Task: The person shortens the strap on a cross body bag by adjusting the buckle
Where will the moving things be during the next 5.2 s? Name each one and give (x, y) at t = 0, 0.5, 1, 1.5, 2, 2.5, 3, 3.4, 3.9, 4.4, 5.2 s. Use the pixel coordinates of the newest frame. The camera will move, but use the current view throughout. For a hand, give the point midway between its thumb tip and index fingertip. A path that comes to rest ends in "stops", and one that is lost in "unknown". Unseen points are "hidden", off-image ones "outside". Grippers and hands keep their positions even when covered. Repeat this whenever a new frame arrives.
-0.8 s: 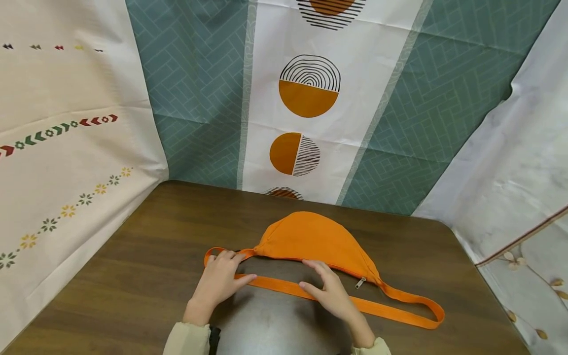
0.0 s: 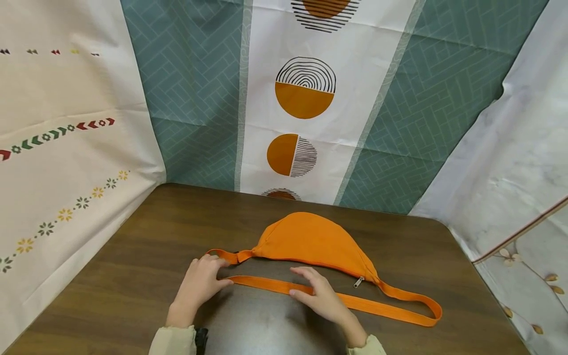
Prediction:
left hand: (229, 277) (215, 279) (211, 285) (216, 282) (227, 270) (241, 269) (261, 271) (275, 274) (284, 277) (294, 282) (293, 281)

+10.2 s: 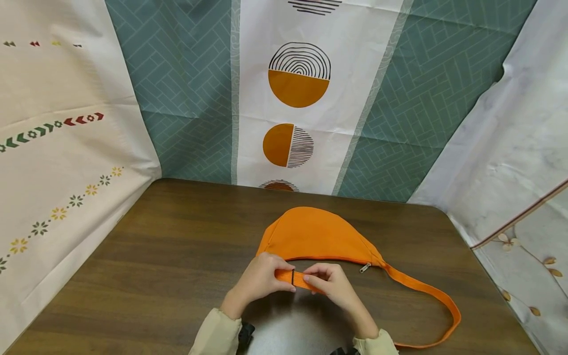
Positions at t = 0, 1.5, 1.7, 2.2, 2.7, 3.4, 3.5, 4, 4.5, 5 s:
left hand: (292, 281) (298, 282) (298, 278) (293, 277) (290, 276) (289, 277) (288, 278) (281, 276) (266, 275) (271, 277)

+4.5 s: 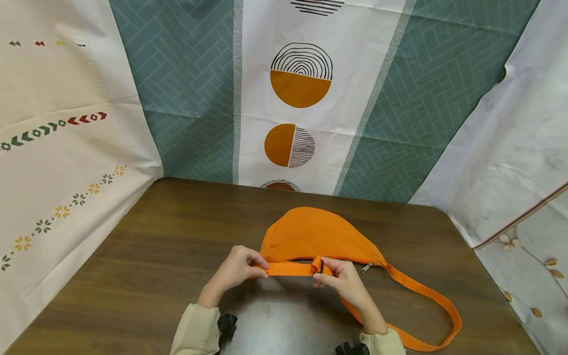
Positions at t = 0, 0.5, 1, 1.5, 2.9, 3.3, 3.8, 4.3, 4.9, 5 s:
left hand: (267, 274) (272, 276) (292, 281) (296, 280) (278, 278) (282, 277) (290, 276) (294, 275) (305, 280) (304, 280)

